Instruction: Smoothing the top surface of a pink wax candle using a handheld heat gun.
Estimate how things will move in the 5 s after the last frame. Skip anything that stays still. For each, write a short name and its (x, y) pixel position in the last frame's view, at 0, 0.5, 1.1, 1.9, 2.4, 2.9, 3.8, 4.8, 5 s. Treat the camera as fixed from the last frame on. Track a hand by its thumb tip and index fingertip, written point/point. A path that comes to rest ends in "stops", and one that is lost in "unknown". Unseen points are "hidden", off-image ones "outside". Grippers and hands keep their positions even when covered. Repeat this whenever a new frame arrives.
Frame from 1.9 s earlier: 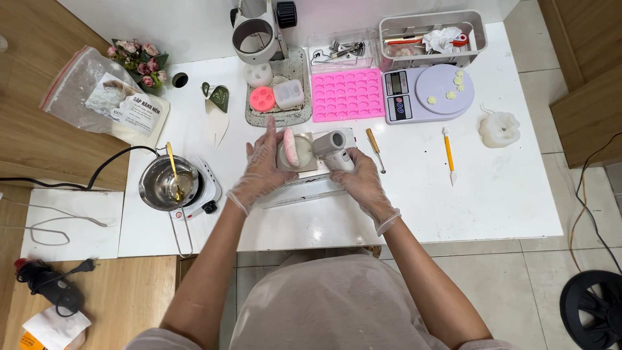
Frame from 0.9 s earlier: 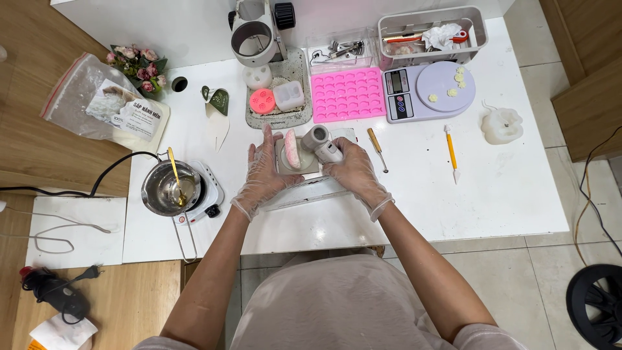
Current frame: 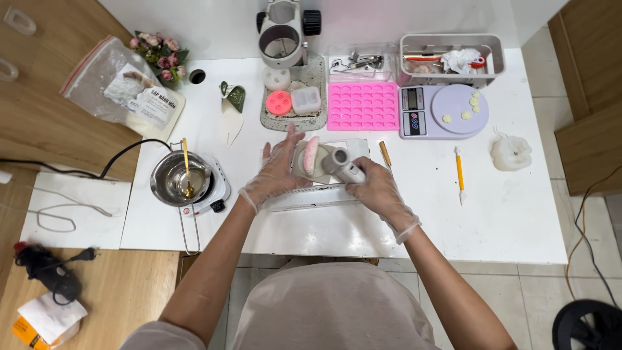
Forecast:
grey handheld heat gun: (343, 165) (355, 156) (349, 163) (335, 181) (335, 179) (360, 180) (359, 145) (347, 215) (346, 212)
pink shell candle on square card: (313, 159) (313, 159) (306, 156) (307, 157) (307, 156) (311, 161) (314, 162) (299, 167) (299, 167)
left hand: (311, 186)/(291, 123) (337, 185)/(282, 137) (311, 183)/(276, 131) (314, 179)/(280, 129) (317, 177)/(282, 131) (312, 186)/(291, 125) (340, 185)/(280, 149) (301, 198)/(275, 157) (301, 198)/(276, 159)
right hand: (349, 191)/(350, 172) (358, 182)/(360, 161) (353, 190)/(354, 170) (341, 198)/(344, 180) (342, 198)/(345, 179) (362, 202)/(366, 180) (361, 170)/(362, 150) (327, 230)/(341, 213) (326, 227)/(341, 210)

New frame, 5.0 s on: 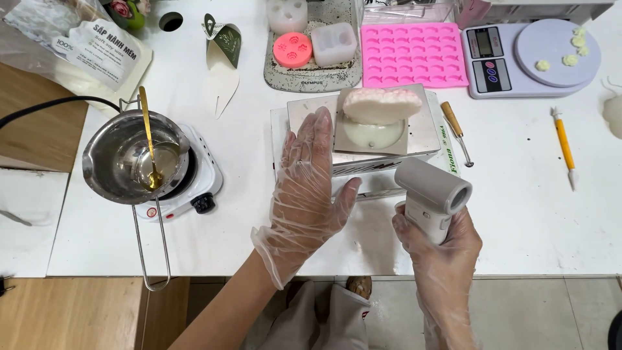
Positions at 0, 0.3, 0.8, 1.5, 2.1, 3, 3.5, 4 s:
grey handheld heat gun: (431, 198) (447, 197) (458, 134) (419, 88) (435, 93) (419, 95) (416, 111) (421, 91)
pink shell candle on square card: (375, 119) (375, 119) (375, 119) (384, 129) (394, 124) (400, 113) (388, 109) (387, 116)
left hand: (357, 180)/(326, 115) (369, 187)/(322, 118) (355, 186)/(319, 148) (330, 160)/(324, 151) (332, 142)/(326, 131) (372, 162)/(326, 94) (378, 165)/(326, 104) (394, 165)/(327, 108)
right hand: (398, 223)/(419, 196) (413, 226)/(438, 194) (456, 176)/(458, 143) (443, 118)/(426, 101) (456, 120)/(436, 101) (446, 123)/(424, 102) (444, 136)/(424, 118) (435, 125)/(416, 111)

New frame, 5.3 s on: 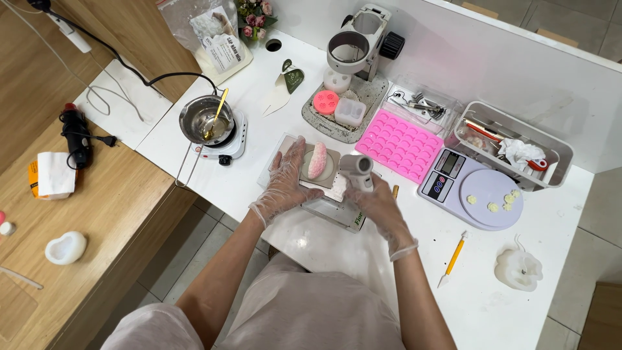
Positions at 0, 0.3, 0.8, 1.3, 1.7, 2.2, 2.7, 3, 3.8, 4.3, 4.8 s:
grey handheld heat gun: (357, 171) (357, 173) (359, 183) (360, 176) (324, 205) (335, 199) (332, 202) (323, 194) (357, 201) (328, 197) (344, 202)
pink shell candle on square card: (318, 163) (317, 162) (319, 163) (325, 163) (323, 165) (317, 162) (327, 166) (328, 164) (321, 167) (330, 166) (330, 166)
left hand: (323, 195)/(305, 139) (323, 194)/(303, 137) (294, 161)/(305, 132) (309, 143)/(320, 144) (297, 165)/(302, 157) (298, 136)/(307, 131) (310, 145)/(314, 146) (313, 144)/(317, 146) (293, 167)/(300, 162) (310, 188)/(314, 190) (323, 193)/(324, 197)
right hand: (336, 187)/(348, 174) (348, 196)/(354, 179) (351, 207)/(358, 193) (349, 198)/(359, 185) (306, 220)/(319, 211) (316, 216)/(328, 206) (311, 219)/(327, 208) (306, 215)/(319, 201) (349, 219)/(357, 199) (329, 217)/(332, 201) (335, 223)/(342, 203)

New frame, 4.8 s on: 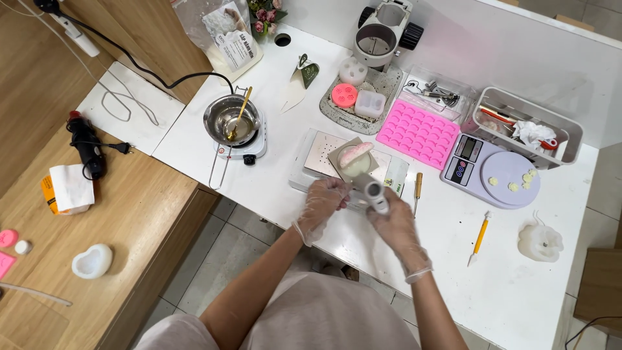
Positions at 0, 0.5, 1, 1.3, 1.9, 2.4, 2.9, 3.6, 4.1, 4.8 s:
grey handheld heat gun: (372, 192) (375, 177) (350, 183) (358, 181) (335, 184) (343, 185) (353, 189) (376, 182) (378, 187) (385, 176)
left hand: (349, 185)/(350, 189) (346, 185)/(348, 188) (329, 176)/(332, 177) (331, 178)/(335, 176) (325, 174)/(332, 173) (320, 146)/(324, 146) (328, 131)/(336, 132) (326, 150)/(333, 143) (328, 156)/(334, 147) (360, 180)/(331, 130)
right hand: (366, 213)/(370, 194) (374, 201)/(376, 183) (352, 205)/(357, 191) (360, 206)/(366, 194) (338, 209)/(347, 198) (344, 210)/(351, 203) (353, 214)/(366, 197) (370, 206)/(378, 194) (374, 208)/(377, 193) (379, 168)/(384, 173)

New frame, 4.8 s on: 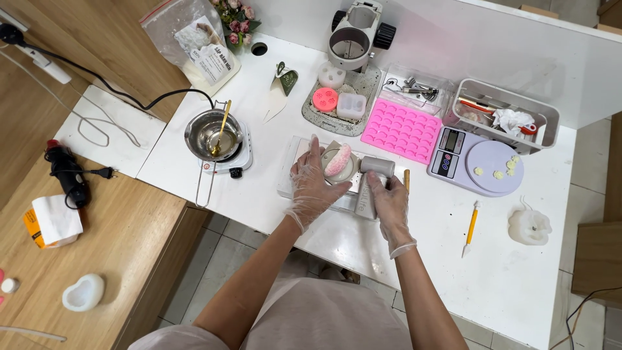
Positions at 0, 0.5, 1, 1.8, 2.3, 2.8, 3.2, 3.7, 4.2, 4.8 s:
grey handheld heat gun: (372, 181) (367, 174) (367, 179) (370, 178) (352, 181) (275, 149) (275, 149) (360, 189) (354, 167) (352, 169)
pink shell candle on square card: (338, 162) (333, 164) (329, 164) (334, 160) (321, 165) stops
left hand: (349, 186)/(316, 138) (326, 188)/(325, 128) (320, 186)/(311, 127) (326, 188)/(296, 131) (310, 186)/(315, 128) (190, 174)/(165, 143) (163, 171)/(176, 169) (185, 184)/(192, 187) (191, 188)/(197, 189) (189, 175)/(191, 179)
right hand: (366, 172)/(373, 177) (367, 164)/(371, 163) (372, 171)/(376, 171) (374, 174)/(381, 168) (360, 183)/(377, 177) (279, 142)/(286, 131) (262, 161)/(262, 141) (373, 193)/(377, 195) (361, 170)/(375, 167) (358, 172)/(376, 159)

